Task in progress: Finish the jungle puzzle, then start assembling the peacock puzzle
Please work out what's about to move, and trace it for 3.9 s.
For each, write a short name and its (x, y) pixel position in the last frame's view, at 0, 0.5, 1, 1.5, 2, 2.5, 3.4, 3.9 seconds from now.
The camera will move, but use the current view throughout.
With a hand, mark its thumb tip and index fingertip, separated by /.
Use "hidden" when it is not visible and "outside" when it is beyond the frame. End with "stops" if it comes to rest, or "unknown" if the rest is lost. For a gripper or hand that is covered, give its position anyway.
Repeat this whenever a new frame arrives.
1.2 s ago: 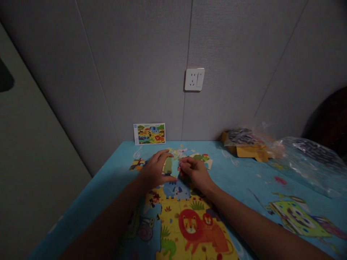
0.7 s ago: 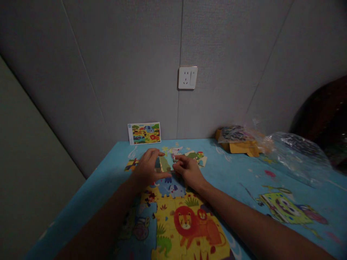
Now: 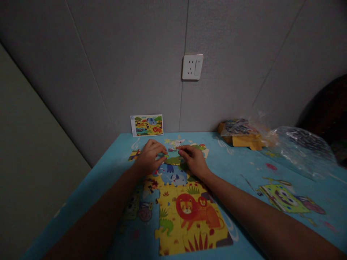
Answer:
green and light-blue puzzle piece: (172, 157) (171, 157) (170, 160) (170, 160) (170, 159) (166, 164) (143, 157) (144, 160)
left hand: (165, 157)/(167, 156) (162, 159)/(163, 159) (147, 143)/(146, 146) (148, 147)/(155, 139) (136, 154)/(137, 157) (159, 167)/(164, 158) (141, 148)/(139, 152) (144, 150)/(142, 153)
right hand: (180, 151)/(177, 150) (179, 155)/(173, 152) (177, 158)/(173, 154) (177, 160)/(172, 154) (178, 159)/(173, 152) (172, 164)/(168, 157) (172, 164)/(168, 162) (173, 165)/(167, 163)

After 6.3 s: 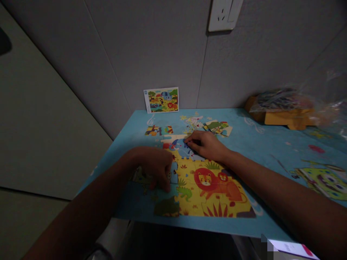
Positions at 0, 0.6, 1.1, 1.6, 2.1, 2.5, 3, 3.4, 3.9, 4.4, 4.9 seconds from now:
green and light-blue puzzle piece: (166, 202) (164, 201) (167, 202) (165, 203) (186, 140) (177, 124) (155, 126) (163, 128) (160, 126) (159, 124) (157, 121)
puzzle piece with crocodile head and bush: hidden hidden hidden hidden hidden hidden hidden hidden hidden (211, 125) (192, 144)
left hand: (169, 191)/(155, 188) (179, 193)/(161, 189) (171, 197)/(156, 188) (166, 160)/(168, 149) (169, 129)/(165, 133) (173, 124)/(169, 115) (156, 133)/(157, 124) (167, 135)/(169, 124) (163, 132)/(166, 126) (163, 130)/(168, 120) (183, 156)/(191, 131)
right hand: (191, 144)/(185, 144) (190, 144)/(184, 143) (190, 144)/(185, 143) (176, 227)/(163, 191) (187, 156)/(188, 143) (198, 128)/(199, 126) (210, 126)/(212, 123) (211, 126)/(212, 118) (210, 126)/(210, 123) (208, 127)/(214, 119) (196, 130)/(193, 130)

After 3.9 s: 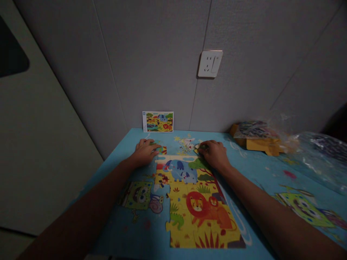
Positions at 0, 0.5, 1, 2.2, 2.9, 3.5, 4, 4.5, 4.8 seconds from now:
puzzle piece with crocodile head and bush: hidden (202, 147) (184, 166) (180, 163) (176, 161) (177, 208) (174, 175) (167, 206) (166, 207)
left hand: (157, 151)/(161, 146) (158, 150)/(163, 140) (176, 177)/(184, 153) (177, 166)/(182, 146) (173, 161)/(177, 153) (171, 154)/(173, 149) (176, 165)/(172, 166) (174, 171)/(179, 163) (170, 184)/(181, 165)
right hand: (201, 149)/(201, 146) (199, 150)/(205, 142) (188, 153)/(186, 152) (185, 159)/(183, 156) (184, 161)/(186, 156) (179, 233)/(175, 208) (178, 184)/(176, 168) (173, 225)/(175, 203) (171, 226)/(175, 206)

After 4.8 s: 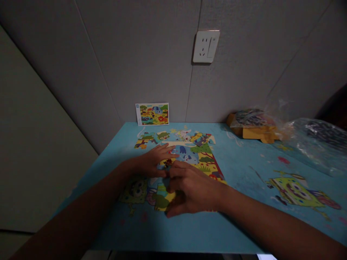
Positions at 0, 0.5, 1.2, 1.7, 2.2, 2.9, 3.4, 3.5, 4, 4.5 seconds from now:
yellow and blue puzzle piece: hidden hidden hidden (197, 139) (198, 141) (183, 162) (182, 162) (180, 158) (179, 155) (200, 140)
left hand: (167, 177)/(178, 157) (167, 178)/(178, 157) (165, 190)/(178, 157) (171, 167)/(173, 150) (169, 161)/(170, 148) (166, 156)/(167, 145) (172, 165)/(174, 147) (174, 169)/(177, 149) (175, 163)/(179, 147) (155, 141)/(159, 133)
right hand: (168, 217)/(172, 198) (168, 219)/(171, 196) (187, 191)/(173, 195) (199, 144)/(194, 142) (194, 144)/(196, 140) (185, 173)/(179, 154) (187, 171)/(185, 154) (183, 169)/(183, 152) (183, 160)/(183, 151) (197, 142)/(201, 138)

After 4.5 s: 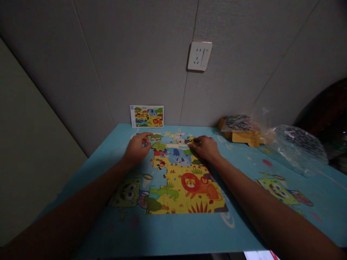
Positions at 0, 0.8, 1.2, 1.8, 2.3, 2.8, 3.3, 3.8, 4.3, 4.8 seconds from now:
green and light-blue puzzle piece: (145, 142) (154, 142) (144, 138) stops
yellow puzzle piece with dark blue figure: hidden (184, 142) (169, 151) (169, 152) (166, 154) (166, 154) (165, 162) (162, 172) stops
left hand: (149, 143)/(153, 135) (158, 153)/(162, 150) (170, 160)/(173, 155) (165, 159)/(169, 149) (165, 165)/(168, 150) (164, 162)/(167, 150) (162, 163)/(163, 157) (162, 166)/(160, 166) (162, 165)/(158, 167) (161, 169)/(157, 169)
right hand: (190, 145)/(194, 141) (178, 150)/(182, 133) (169, 158)/(167, 145) (174, 157)/(176, 162) (173, 163)/(176, 166) (172, 161)/(174, 165) (169, 165)/(167, 157) (168, 173)/(164, 168) (167, 173)/(168, 172) (166, 175)/(170, 175)

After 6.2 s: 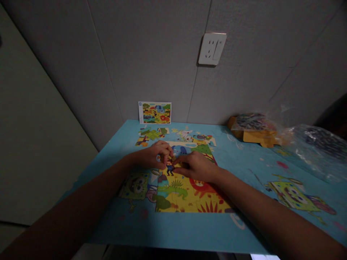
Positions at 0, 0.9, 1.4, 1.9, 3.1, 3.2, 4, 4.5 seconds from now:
left hand: (165, 167)/(163, 166) (166, 167)/(163, 165) (167, 168)/(163, 166) (168, 171)/(171, 167) (168, 170)/(167, 167) (169, 167)/(168, 168) (167, 158)/(167, 164) (170, 164)/(174, 155)
right hand: (175, 172)/(173, 167) (178, 168)/(175, 168) (186, 172)/(174, 174) (187, 173)/(172, 173) (185, 179)/(166, 168) (185, 181)/(167, 175) (183, 172)/(171, 167) (187, 168)/(187, 157)

